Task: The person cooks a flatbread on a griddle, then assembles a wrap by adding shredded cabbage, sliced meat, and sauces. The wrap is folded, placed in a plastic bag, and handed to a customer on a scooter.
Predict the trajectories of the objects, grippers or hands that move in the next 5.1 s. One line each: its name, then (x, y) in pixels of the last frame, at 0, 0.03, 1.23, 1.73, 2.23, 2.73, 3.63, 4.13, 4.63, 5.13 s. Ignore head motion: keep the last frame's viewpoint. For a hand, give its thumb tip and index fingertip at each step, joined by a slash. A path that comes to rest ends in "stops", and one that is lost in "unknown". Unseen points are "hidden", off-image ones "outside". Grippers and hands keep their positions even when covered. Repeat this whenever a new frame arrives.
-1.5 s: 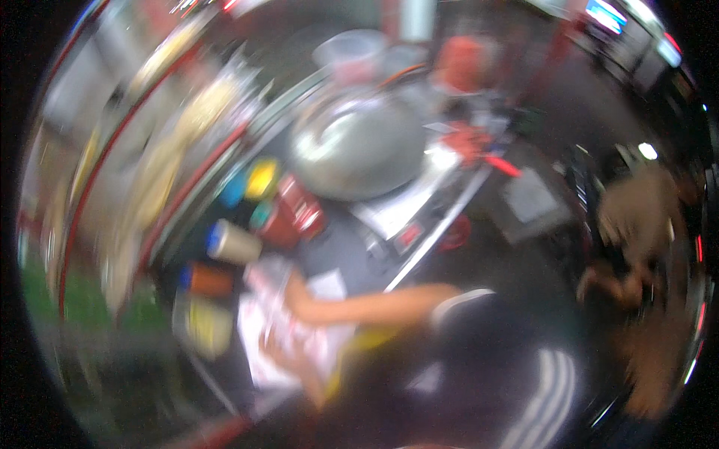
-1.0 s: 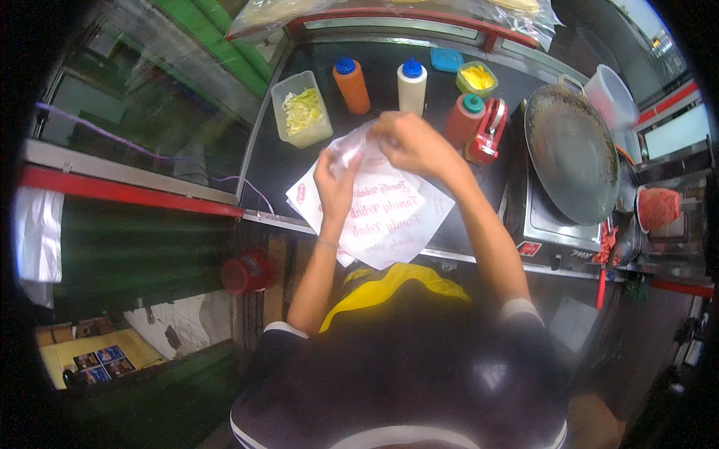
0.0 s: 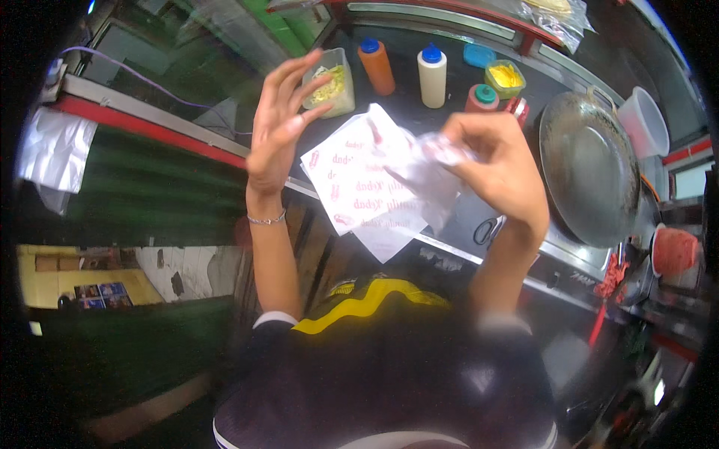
wrap in clear plastic bag: (433, 174) (438, 184) (467, 427) outside outside outside outside outside outside outside
left hand: (331, 125)/(331, 85) (315, 124)/(314, 85) (456, 414)/(461, 412) outside/(458, 447) outside outside outside/(471, 448) (481, 447)/(477, 443) outside outside
right hand: (427, 158)/(437, 156) (437, 168)/(451, 171) outside outside outside outside outside outside outside outside

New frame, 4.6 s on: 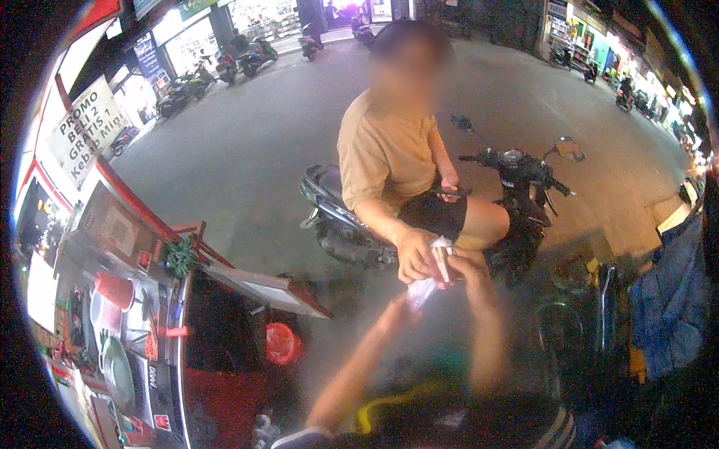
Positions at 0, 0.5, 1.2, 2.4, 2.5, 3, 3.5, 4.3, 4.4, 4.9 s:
wrap in clear plastic bag: (427, 278) (426, 250) hidden hidden hidden hidden hidden hidden hidden hidden
stack of white and brown wrapping papers: (40, 292) (40, 292) (40, 292) outside outside outside outside hidden hidden hidden
folded banknotes: (442, 264) (431, 239) hidden hidden hidden hidden hidden hidden hidden hidden
left hand: (412, 297)/(420, 296) (405, 270)/(417, 271) (295, 430)/(308, 426) outside outside outside outside outside unknown
right hand: (449, 259)/(443, 256) (436, 238)/(435, 232) (286, 313)/(280, 316) outside outside outside outside unknown

